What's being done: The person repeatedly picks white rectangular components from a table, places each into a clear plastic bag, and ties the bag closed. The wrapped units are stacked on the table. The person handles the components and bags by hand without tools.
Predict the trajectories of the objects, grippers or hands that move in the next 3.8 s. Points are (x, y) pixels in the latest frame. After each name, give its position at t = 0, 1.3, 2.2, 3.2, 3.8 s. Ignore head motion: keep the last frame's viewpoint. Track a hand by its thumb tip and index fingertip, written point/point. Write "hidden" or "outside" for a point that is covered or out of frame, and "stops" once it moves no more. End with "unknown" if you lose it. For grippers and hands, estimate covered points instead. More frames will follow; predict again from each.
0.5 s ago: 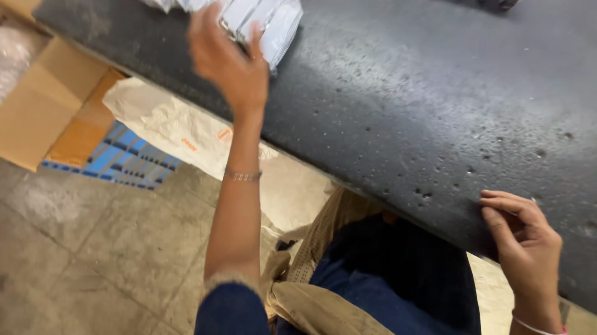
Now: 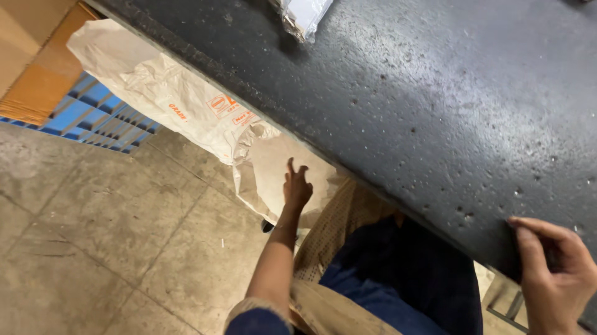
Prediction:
clear plastic bag: hidden (326, 118) (523, 238) (504, 241) (507, 225)
left hand: (308, 180)/(307, 163) (276, 162)/(262, 139) (522, 205)/(525, 159) (488, 194)/(489, 146) (463, 169)/(442, 152)
right hand: (525, 230)/(525, 227) (494, 207)/(498, 186) outside/(557, 257) (520, 308)/(547, 241) (495, 284)/(523, 204)

